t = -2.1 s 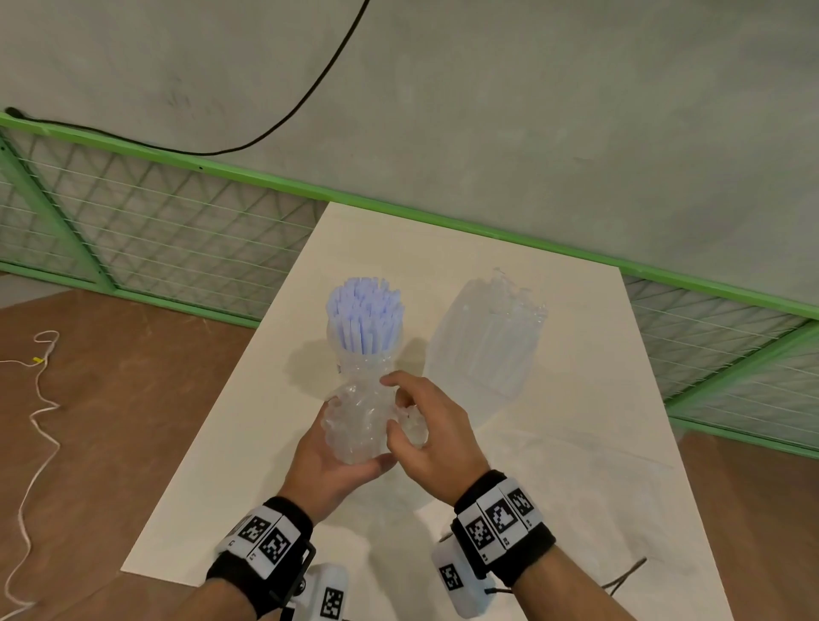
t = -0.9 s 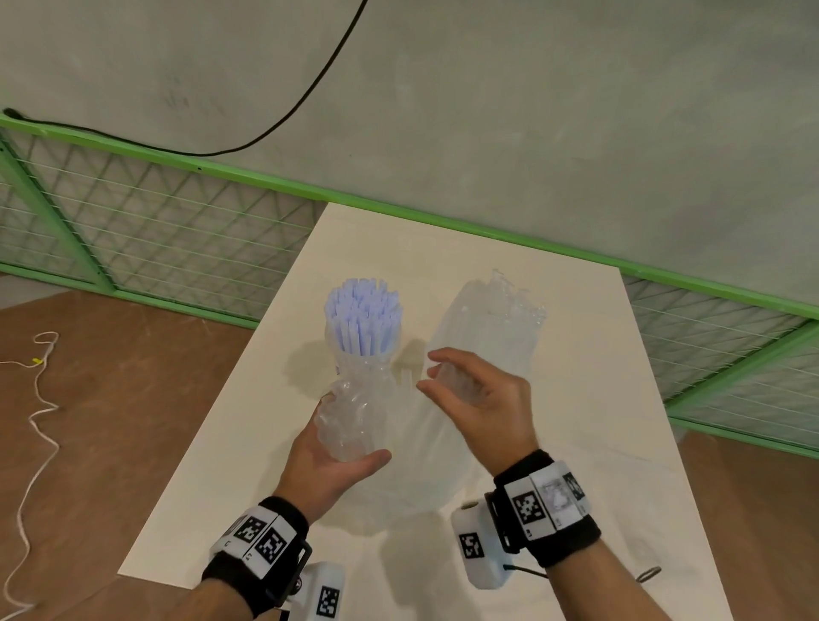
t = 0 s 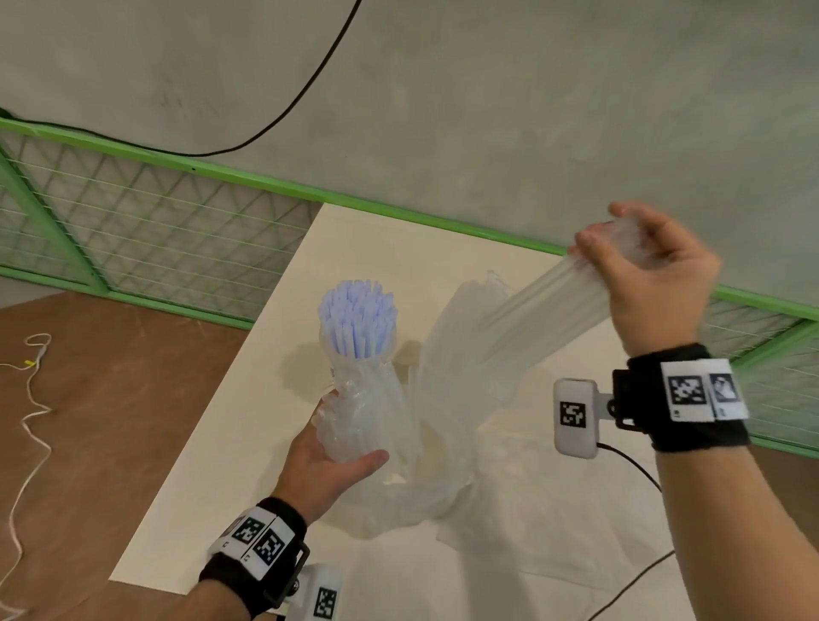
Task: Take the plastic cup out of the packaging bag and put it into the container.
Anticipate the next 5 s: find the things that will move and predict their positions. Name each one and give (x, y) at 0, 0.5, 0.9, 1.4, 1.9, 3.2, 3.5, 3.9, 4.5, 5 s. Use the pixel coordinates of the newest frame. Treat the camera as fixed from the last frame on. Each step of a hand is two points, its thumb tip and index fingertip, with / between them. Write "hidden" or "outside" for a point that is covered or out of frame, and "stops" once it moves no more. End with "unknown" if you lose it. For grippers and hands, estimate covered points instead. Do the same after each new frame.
small bunch of clear straws: hidden hidden hidden hidden (398, 408) (445, 406) (567, 338) (575, 307) (542, 311) hidden
right hand: (580, 234)/(605, 211) (473, 348)/(460, 308) (424, 376)/(417, 332) (382, 413)/(362, 367) (380, 416)/(368, 385) (436, 357)/(440, 347) (607, 253)/(623, 245) (628, 216)/(640, 209) (555, 240)/(560, 233) (487, 355)/(468, 317)

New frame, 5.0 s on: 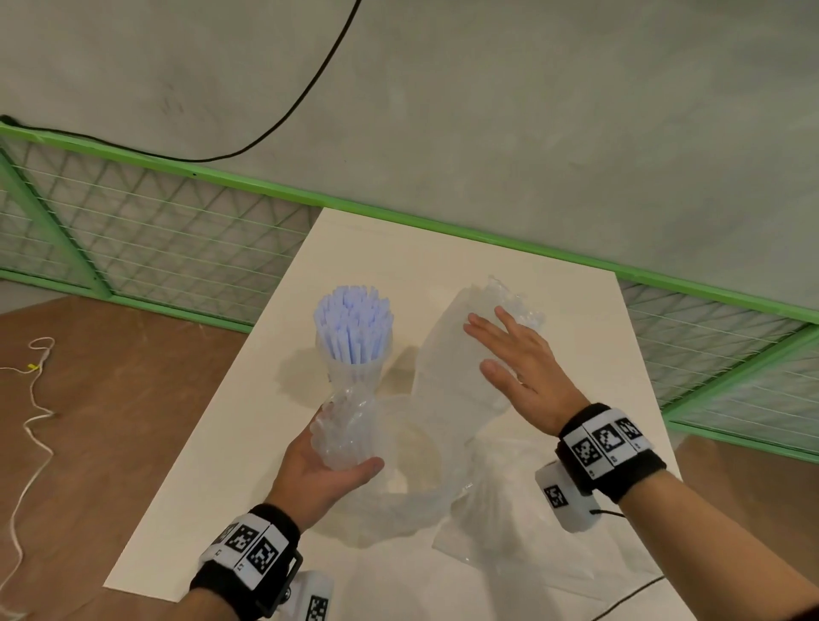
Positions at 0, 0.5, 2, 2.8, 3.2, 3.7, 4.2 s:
small bunch of clear straws: hidden hidden (417, 416) (541, 322) hidden hidden hidden
right hand: (482, 362)/(464, 323) (468, 333)/(466, 306) (391, 407)/(395, 398) (550, 252)/(562, 243) (467, 345)/(448, 322) (440, 360)/(438, 315) (361, 446)/(350, 398)

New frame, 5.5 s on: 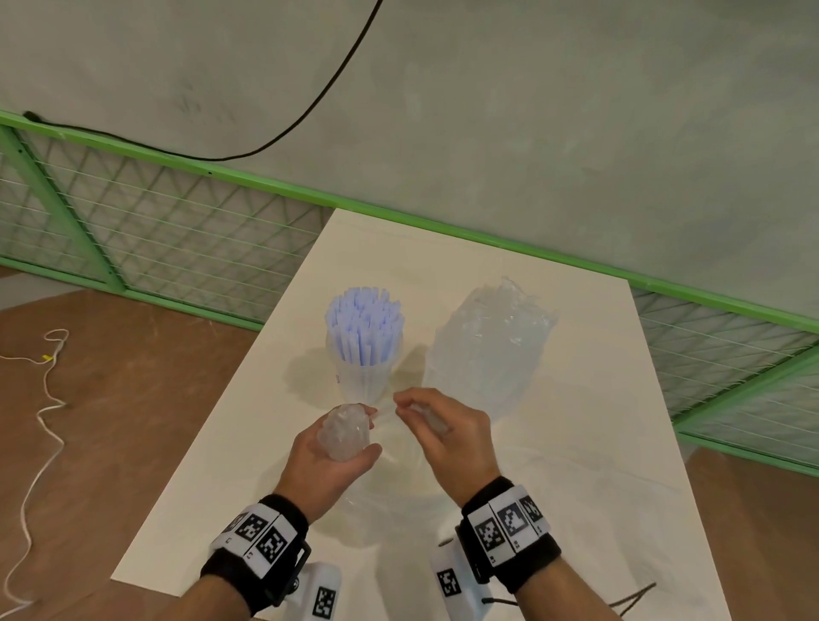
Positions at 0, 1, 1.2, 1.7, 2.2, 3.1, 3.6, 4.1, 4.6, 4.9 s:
small bunch of clear straws: (427, 420) (537, 333) (505, 349) hidden hidden hidden hidden hidden hidden hidden
small bunch of clear straws: hidden hidden hidden hidden hidden (406, 417) (426, 412) (459, 410) (555, 309) (505, 345)
left hand: (379, 451)/(376, 421) (383, 442)/(379, 414) (379, 442)/(377, 416) (382, 443)/(378, 415) (382, 445)/(378, 417) (391, 449)/(380, 418) (373, 431)/(381, 416) (380, 428)/(386, 424) stops
right hand: (406, 408)/(401, 397) (545, 281)/(548, 258) (497, 333)/(497, 315) (443, 369)/(445, 319) (462, 325)/(458, 327) (369, 427)/(376, 406) (409, 397)/(403, 386) (447, 370)/(448, 355) (578, 230)/(582, 213) (494, 315)/(492, 300)

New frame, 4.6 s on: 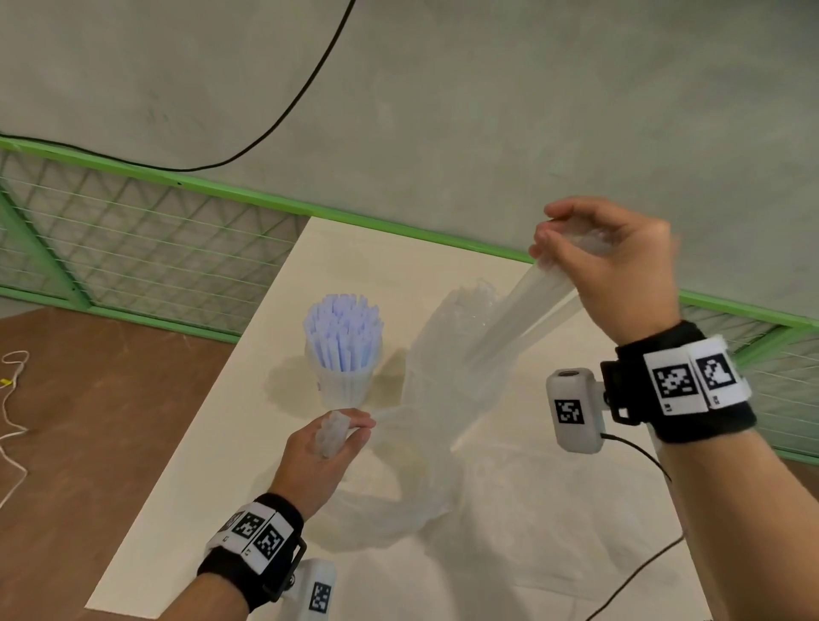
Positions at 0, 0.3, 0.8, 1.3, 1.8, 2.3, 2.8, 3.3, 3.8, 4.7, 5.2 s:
bundle of clear straws: (331, 434) (331, 434) (332, 437) (332, 438) (332, 440) (345, 435) (359, 430) (538, 335) (538, 331) hidden hidden
small bunch of clear straws: (525, 307) (480, 344) hidden hidden hidden hidden hidden hidden hidden hidden hidden
right hand: (542, 232)/(545, 216) (468, 316)/(466, 301) (436, 381)/(435, 326) (419, 346)/(425, 347) (455, 356)/(435, 334) (309, 499)/(288, 426) (332, 400)/(332, 399) (578, 233)/(581, 236) (541, 237)/(546, 239) (480, 326)/(467, 311) (475, 348)/(463, 321)

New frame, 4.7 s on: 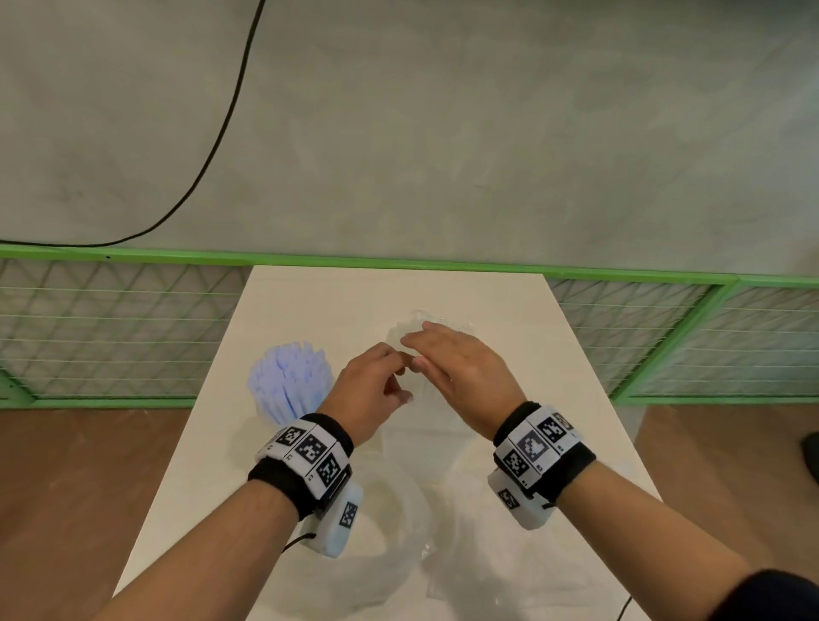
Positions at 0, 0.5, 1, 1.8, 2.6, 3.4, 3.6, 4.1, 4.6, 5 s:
left hand: (410, 394)/(416, 376) (411, 414)/(418, 389) (407, 375)/(415, 364) (419, 425)/(426, 372) (428, 400)/(430, 392) (411, 358)/(418, 332) (408, 337)/(402, 308) (421, 354)/(408, 329) (423, 369)/(427, 326) (412, 370)/(415, 349)
right hand: (419, 354)/(408, 340) (421, 375)/(406, 350) (425, 377)/(421, 372) (436, 454)/(442, 393) (443, 451)/(434, 402) (423, 395)/(410, 381) (446, 344)/(456, 316) (424, 355)/(426, 319) (430, 340)/(430, 322) (434, 385)/(421, 347)

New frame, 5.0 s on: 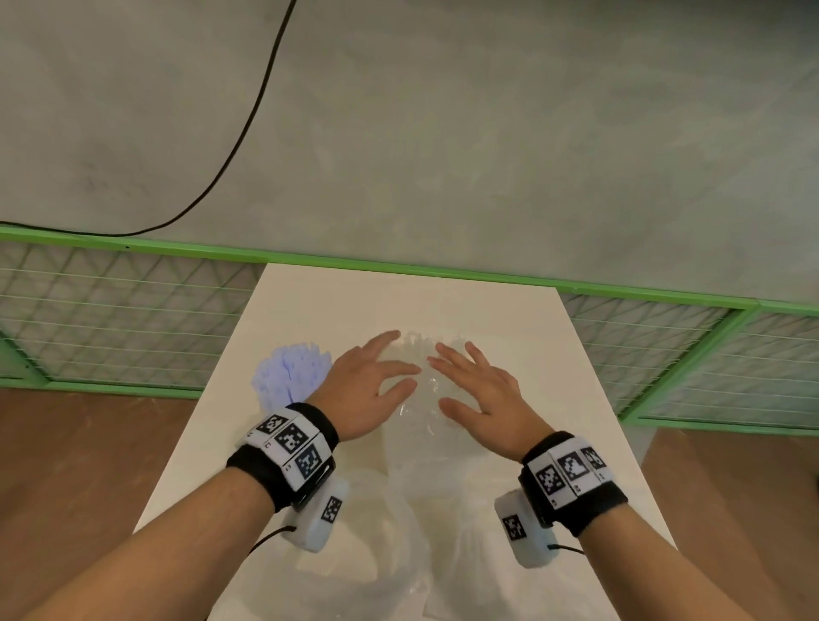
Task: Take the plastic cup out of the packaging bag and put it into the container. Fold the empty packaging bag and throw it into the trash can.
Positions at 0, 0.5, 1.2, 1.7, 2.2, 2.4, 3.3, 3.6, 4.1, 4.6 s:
clear plastic packaging bag: (352, 548) (352, 548) (352, 548) (308, 561) (258, 526) (241, 548) (426, 513) (420, 468) (476, 451) (489, 409)
left hand: (417, 379)/(422, 358) (423, 365)/(421, 329) (357, 408)/(365, 397) (280, 500)/(271, 518) (342, 587)/(331, 534) (365, 558)/(363, 518) (286, 358)/(314, 373) (345, 438)/(322, 326) (414, 506)/(375, 398) (383, 474)/(367, 366)
right hand: (438, 396)/(428, 357) (431, 370)/(442, 338) (461, 404)/(448, 395) (413, 552)/(402, 548) (376, 489)/(370, 482) (364, 474)/(353, 473) (607, 399)/(587, 411) (529, 489)/(497, 447) (568, 419)/(579, 396) (636, 354)/(661, 317)

